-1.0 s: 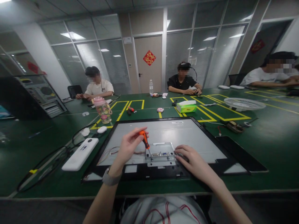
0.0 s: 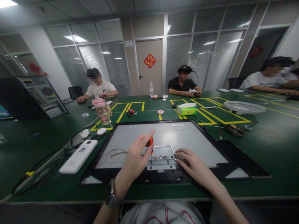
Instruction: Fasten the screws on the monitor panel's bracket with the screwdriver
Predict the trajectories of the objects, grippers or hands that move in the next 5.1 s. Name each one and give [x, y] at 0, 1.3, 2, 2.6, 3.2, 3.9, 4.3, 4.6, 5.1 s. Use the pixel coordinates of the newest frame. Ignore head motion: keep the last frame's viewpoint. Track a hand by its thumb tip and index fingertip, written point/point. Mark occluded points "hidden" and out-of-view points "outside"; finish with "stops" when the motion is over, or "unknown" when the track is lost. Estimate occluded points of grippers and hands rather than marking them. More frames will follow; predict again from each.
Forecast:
orange and black screwdriver: [151, 147] [161, 146] [167, 144] [165, 146] [166, 144] [165, 146] [166, 146] [167, 148] [166, 146]
left hand: [151, 145]/[154, 132] [160, 143]/[157, 133] [170, 135]/[169, 133] [165, 136]/[167, 133] [164, 134]/[169, 131] [164, 135]/[167, 132] [166, 137]/[169, 132] [169, 140]/[172, 134] [164, 136]/[170, 129]
right hand: [177, 159]/[173, 158] [178, 165]/[170, 164] [178, 165]/[171, 165] [178, 163]/[175, 167] [178, 163]/[177, 167] [177, 163]/[176, 167] [177, 162]/[175, 165] [177, 162]/[175, 164] [178, 160]/[174, 160]

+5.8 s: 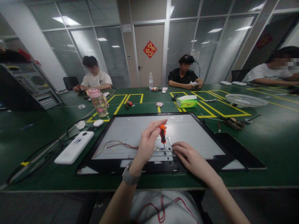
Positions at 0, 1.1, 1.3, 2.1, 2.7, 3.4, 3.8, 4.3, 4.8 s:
left hand: [161, 128]/[168, 122] [159, 125]/[164, 122] [162, 127]/[165, 124] [160, 127]/[158, 127] [157, 124]/[161, 121] [161, 126]/[163, 125] stops

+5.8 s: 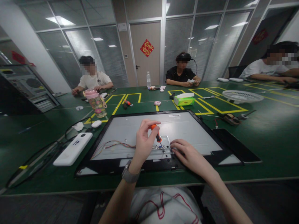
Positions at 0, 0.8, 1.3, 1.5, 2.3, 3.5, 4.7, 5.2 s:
left hand: [158, 125]/[160, 123] [156, 125]/[162, 120] [153, 124]/[159, 120] [158, 126]/[159, 122] [159, 127]/[160, 122] [156, 126]/[160, 119] [162, 130]/[163, 123] [160, 129]/[163, 124]

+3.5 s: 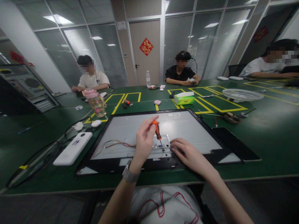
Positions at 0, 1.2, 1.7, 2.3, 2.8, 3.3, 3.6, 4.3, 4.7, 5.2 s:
orange and black screwdriver: [158, 134] [160, 137] [159, 137] [158, 135] [159, 137] [156, 135] [134, 134] [139, 136] [138, 136] [134, 137]
left hand: [155, 125]/[160, 118] [161, 129]/[163, 122] [159, 128]/[162, 123] [153, 124]/[160, 120] [158, 126]/[162, 124] [155, 129]/[155, 118] [132, 125]/[125, 118] [141, 131]/[136, 123] [140, 130]/[135, 123] [134, 130]/[126, 123]

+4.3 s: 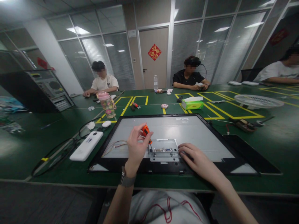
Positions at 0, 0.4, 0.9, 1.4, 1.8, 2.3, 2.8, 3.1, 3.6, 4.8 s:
orange and black screwdriver: [149, 138] [148, 138] [144, 138] [139, 138] [138, 139] [136, 138] [136, 138] [137, 139] [138, 140] [148, 141]
left hand: [151, 133]/[146, 125] [149, 132]/[145, 125] [144, 131]/[137, 124] [138, 131]/[131, 125] [138, 132]/[131, 126] [135, 131]/[127, 126] [134, 131]/[127, 126] [135, 132]/[128, 126] [136, 132]/[129, 126] [151, 135]/[146, 127]
right hand: [182, 153]/[178, 155] [181, 153]/[178, 155] [181, 150]/[176, 150] [154, 154]/[154, 157] [152, 154]/[152, 157] [158, 151]/[155, 153] [158, 157]/[152, 159] [156, 162]/[153, 163] [157, 155]/[157, 161] [161, 156]/[159, 162]

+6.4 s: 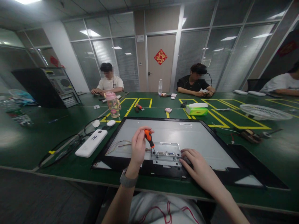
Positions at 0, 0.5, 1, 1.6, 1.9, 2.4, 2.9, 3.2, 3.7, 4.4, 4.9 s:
left hand: [144, 130]/[150, 130] [148, 131]/[152, 133] [148, 131]/[150, 131] [147, 131]/[149, 133] [146, 131]/[149, 131] [146, 131]/[149, 130] [145, 131]/[151, 129] [145, 130]/[151, 129] [145, 130]/[151, 127] [150, 132]/[151, 130] [151, 133]/[152, 129]

